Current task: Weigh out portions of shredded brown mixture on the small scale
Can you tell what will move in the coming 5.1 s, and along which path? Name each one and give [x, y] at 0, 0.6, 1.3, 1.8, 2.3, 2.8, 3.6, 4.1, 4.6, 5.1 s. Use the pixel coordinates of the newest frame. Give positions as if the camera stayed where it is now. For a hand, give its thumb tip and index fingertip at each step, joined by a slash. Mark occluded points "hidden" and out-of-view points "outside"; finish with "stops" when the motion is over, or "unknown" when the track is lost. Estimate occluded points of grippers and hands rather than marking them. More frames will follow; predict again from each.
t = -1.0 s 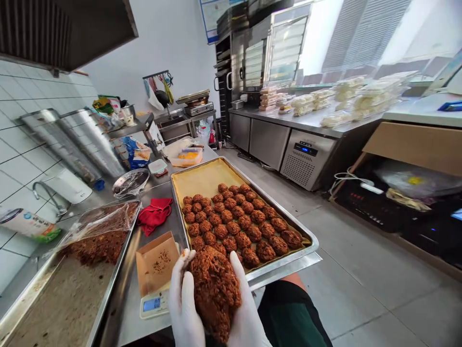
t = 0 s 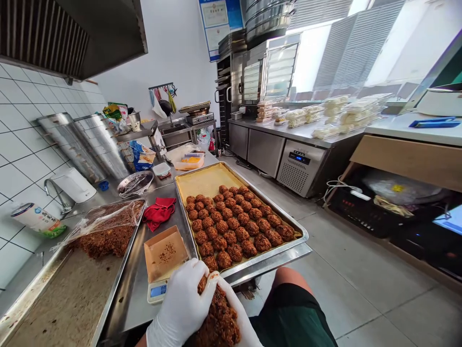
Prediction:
large lump of shredded brown mixture: [217, 316] [213, 305] [209, 298] [214, 297] [219, 296] [218, 298] [216, 300] [219, 302] [221, 300] [217, 303]
small portion of shredded brown mixture: hidden [192, 277] [178, 262] [168, 246] stops
left hand: [211, 273]/[207, 285] [197, 274]/[201, 273] [183, 268]/[187, 261] [164, 247]/[172, 237] [151, 238]/[149, 240] [157, 252]/[161, 252] [190, 282]/[199, 280] [161, 240]/[161, 239] [144, 240]/[147, 237] [147, 246]/[149, 243]
right hand: [223, 271]/[210, 269] [217, 269]/[204, 267] [229, 262]/[216, 259] [226, 260]/[211, 259] [225, 259]/[211, 260] unknown

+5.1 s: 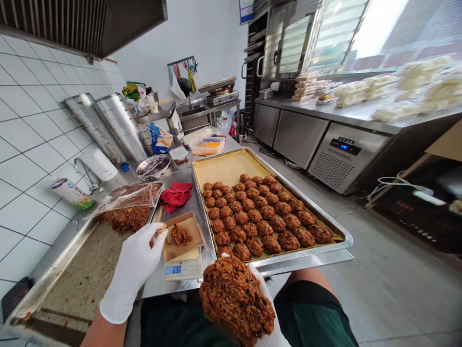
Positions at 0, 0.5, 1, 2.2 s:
left hand: [163, 232]/[165, 229] [207, 279]/[216, 271] [214, 283]/[224, 280] [208, 280]/[212, 284]

